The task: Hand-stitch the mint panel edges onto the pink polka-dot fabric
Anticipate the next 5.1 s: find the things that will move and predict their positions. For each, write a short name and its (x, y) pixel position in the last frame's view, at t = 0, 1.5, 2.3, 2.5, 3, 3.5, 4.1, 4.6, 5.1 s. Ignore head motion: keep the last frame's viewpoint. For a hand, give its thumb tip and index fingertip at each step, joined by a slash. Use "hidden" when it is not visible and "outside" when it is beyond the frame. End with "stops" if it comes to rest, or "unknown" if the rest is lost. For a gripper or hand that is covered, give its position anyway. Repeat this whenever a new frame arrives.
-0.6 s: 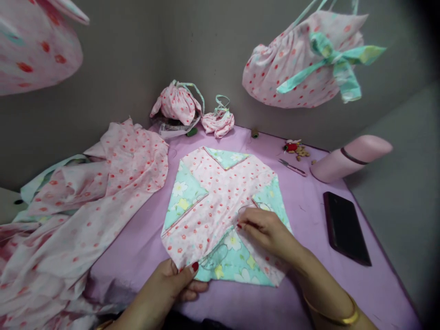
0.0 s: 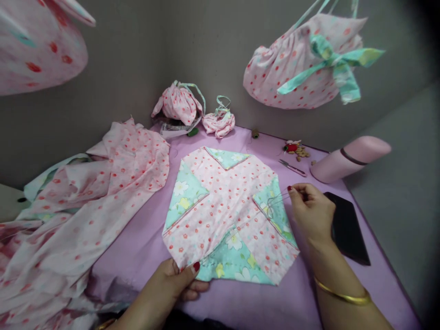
sewing needle with dark thread: (286, 192) (202, 261) (202, 262) (202, 261) (201, 260) (200, 260) (193, 262) (190, 270) (189, 265)
left hand: (203, 262)/(205, 261) (201, 260)/(201, 266) (199, 261)/(200, 266) (199, 261)/(202, 261) (199, 261)/(203, 265) (202, 261)/(205, 268) (203, 265)/(203, 273) (207, 273)/(200, 283) (207, 268)/(203, 278)
right hand: (292, 189)/(291, 189) (212, 269)/(204, 279) (210, 266)/(202, 274) (210, 266)/(202, 274) (211, 261)/(206, 272) (208, 267)/(202, 269) (199, 263)/(198, 266) (196, 290)/(190, 288) (199, 262)/(196, 266)

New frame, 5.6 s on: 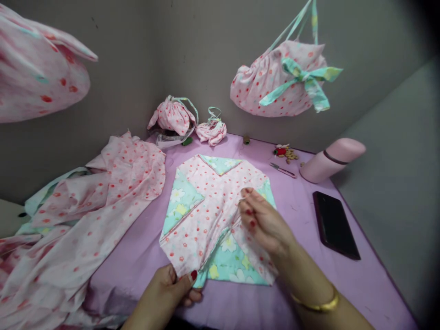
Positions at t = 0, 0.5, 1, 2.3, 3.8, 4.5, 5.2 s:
sewing needle with dark thread: (241, 195) (266, 189) (234, 221) (199, 269) (198, 266) (198, 265) (179, 266)
left hand: (203, 270)/(200, 282) (203, 269)/(200, 283) (202, 268)/(201, 284) (199, 269)/(201, 274) (198, 267)/(200, 271) (197, 267)/(201, 276) (199, 268)/(195, 288)
right hand: (248, 190)/(249, 197) (276, 195)/(276, 193) (240, 220)/(237, 226) (209, 274)/(207, 290) (206, 270)/(198, 279) (205, 271)/(199, 271) (185, 275)/(179, 280)

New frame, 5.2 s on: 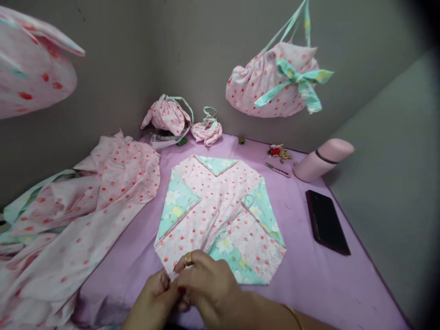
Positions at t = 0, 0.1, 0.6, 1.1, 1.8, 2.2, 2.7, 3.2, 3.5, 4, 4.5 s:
sewing needle with dark thread: (175, 272) (207, 236) (359, 183) (208, 250) (227, 212) (211, 231) (191, 272) (190, 272) (190, 271) (188, 271) (182, 273)
left hand: (197, 273)/(193, 293) (195, 273)/(195, 288) (194, 272)/(193, 285) (192, 270)/(193, 283) (193, 270)/(194, 286) (191, 273)/(191, 277) (191, 273)/(190, 277) (191, 274)/(190, 275) (189, 274)/(188, 279) (188, 270)/(189, 276) (190, 274)/(190, 285)
right hand: (183, 281)/(175, 287) (210, 231)/(203, 235) (368, 186)/(383, 186) (212, 264)/(209, 255) (232, 214)/(228, 220) (217, 230)/(213, 237) (198, 272)/(192, 281) (198, 272)/(190, 282) (197, 271)/(192, 281) (195, 268)/(190, 279) (190, 280)/(186, 278)

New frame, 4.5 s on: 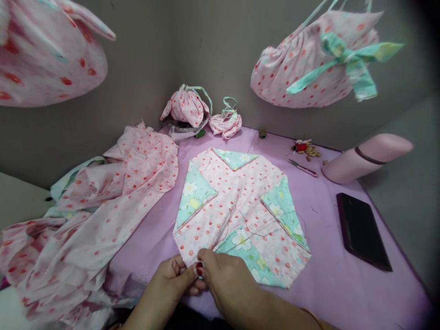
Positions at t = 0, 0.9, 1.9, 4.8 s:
sewing needle with dark thread: (198, 262) (332, 175) (205, 263) (292, 193)
left hand: (208, 265)/(207, 275) (208, 265)/(206, 273) (208, 263)/(207, 270) (204, 258)/(203, 264)
right hand: (206, 271)/(202, 268) (352, 177)/(371, 173) (210, 257)/(207, 265) (280, 206)/(270, 203)

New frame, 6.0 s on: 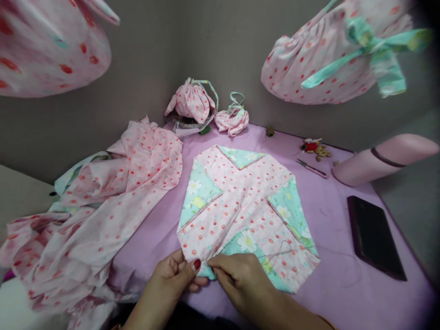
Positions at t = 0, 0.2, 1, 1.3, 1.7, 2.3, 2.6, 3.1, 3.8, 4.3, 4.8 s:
sewing needle with dark thread: (206, 262) (207, 263) (206, 263) (205, 263) (198, 260) (214, 238) (300, 171) (286, 176) (263, 185) (204, 266) (203, 265)
left hand: (207, 260)/(206, 258) (208, 261)/(207, 261) (207, 262)/(209, 260) (207, 260)/(210, 261) (208, 260)/(209, 264) (209, 263)/(210, 264) (207, 261)/(209, 265) (207, 261)/(208, 265) (203, 260)/(206, 258) (202, 261)/(203, 266) (201, 262)/(200, 267)
right hand: (215, 267)/(208, 277) (214, 268)/(207, 276) (215, 266)/(204, 272) (214, 264)/(206, 269) (206, 267)/(204, 268) (224, 231)/(218, 237) (307, 163)/(313, 162) unknown

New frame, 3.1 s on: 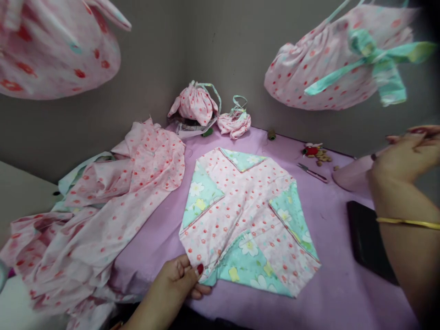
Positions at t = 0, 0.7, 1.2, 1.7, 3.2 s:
sewing needle with dark thread: (289, 181) (266, 189) (206, 269) stops

